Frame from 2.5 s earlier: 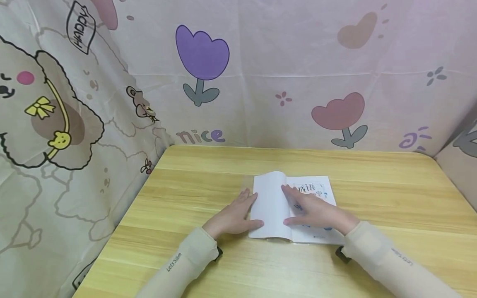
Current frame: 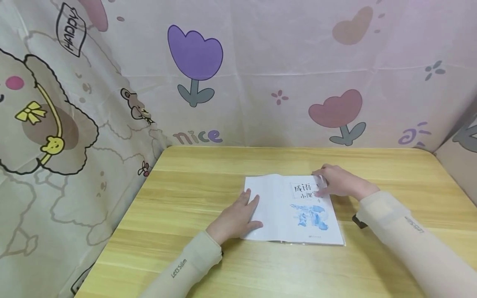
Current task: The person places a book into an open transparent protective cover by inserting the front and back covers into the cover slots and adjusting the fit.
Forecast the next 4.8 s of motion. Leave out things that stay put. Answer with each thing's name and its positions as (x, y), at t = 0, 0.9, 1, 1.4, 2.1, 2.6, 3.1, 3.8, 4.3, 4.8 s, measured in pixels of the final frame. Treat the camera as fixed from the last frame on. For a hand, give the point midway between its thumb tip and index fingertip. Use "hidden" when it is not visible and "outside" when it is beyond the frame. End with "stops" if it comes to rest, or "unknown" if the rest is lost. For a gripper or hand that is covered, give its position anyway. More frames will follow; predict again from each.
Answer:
yellow paperback book: (288, 209) (289, 207) (289, 207) (297, 208) (296, 206) (292, 205) (286, 206) (277, 207) (270, 210) (269, 212)
transparent plastic book cover: (287, 209) (288, 211) (288, 211) (296, 212) (297, 212) (295, 211) (290, 211) (281, 211) stops
right hand: (312, 186) (315, 182) (319, 186) (333, 195) (325, 187) (310, 185) (296, 183) (279, 183) (261, 190) (255, 193)

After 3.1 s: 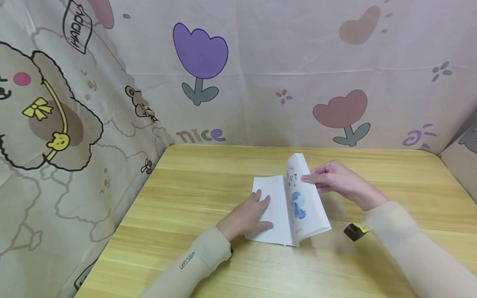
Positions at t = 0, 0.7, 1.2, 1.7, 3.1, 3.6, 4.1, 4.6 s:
yellow paperback book: (289, 205) (281, 206) (273, 210) (272, 212) (282, 206) (281, 206) (280, 206) (277, 206)
right hand: (300, 183) (283, 183) (264, 190) (258, 193) (303, 183) (306, 184) (303, 185) (305, 191)

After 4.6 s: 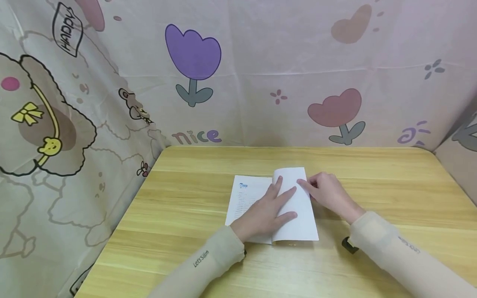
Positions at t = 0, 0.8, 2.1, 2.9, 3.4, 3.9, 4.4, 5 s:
yellow paperback book: (273, 207) (263, 206) (252, 206) stops
left hand: (292, 201) (287, 203) (270, 203) (275, 210) unknown
right hand: (301, 191) (296, 197) (298, 211) stops

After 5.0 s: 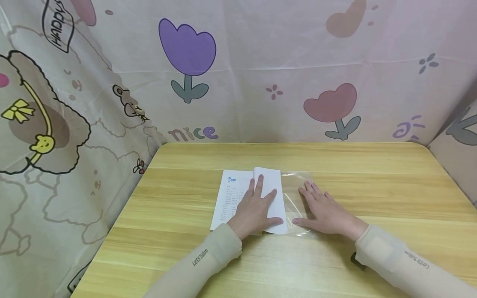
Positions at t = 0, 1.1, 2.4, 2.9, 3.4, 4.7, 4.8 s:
yellow paperback book: (250, 201) hidden (260, 202) (263, 203) hidden hidden hidden

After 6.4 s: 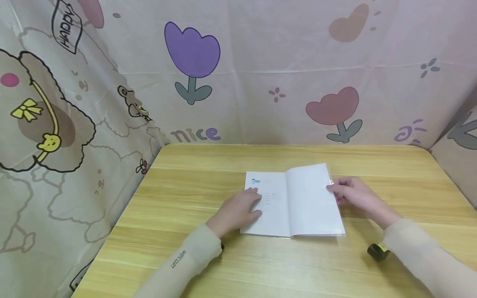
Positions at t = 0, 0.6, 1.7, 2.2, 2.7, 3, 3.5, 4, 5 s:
yellow paperback book: (290, 202) (309, 203) (284, 206) (286, 204) (284, 204) (284, 204) (284, 201) stops
transparent plastic book cover: (291, 203) (310, 204) (285, 206) (286, 204) (284, 204) (284, 204) (284, 201) stops
left hand: (257, 205) (264, 211) (259, 192) (260, 194) (257, 198) (260, 200) (263, 202) unknown
right hand: (325, 190) (342, 185) (293, 198) (282, 211) (279, 228) (280, 229) (283, 225) (307, 218) (309, 217)

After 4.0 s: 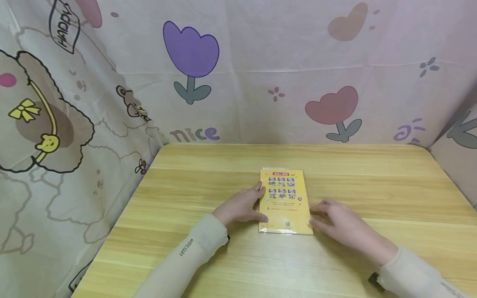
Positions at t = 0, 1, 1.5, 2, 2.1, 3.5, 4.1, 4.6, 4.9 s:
yellow paperback book: (284, 200) (285, 199) (284, 199) (282, 200) (281, 200) (279, 202) (276, 198) (285, 191) (302, 192)
transparent plastic book cover: (284, 200) (285, 199) (284, 199) (282, 200) (281, 200) (279, 202) (276, 198) (285, 191) (302, 192)
right hand: (307, 218) (308, 216) (306, 231) (297, 230) (299, 232) (298, 232) (292, 222) (313, 188) (333, 167)

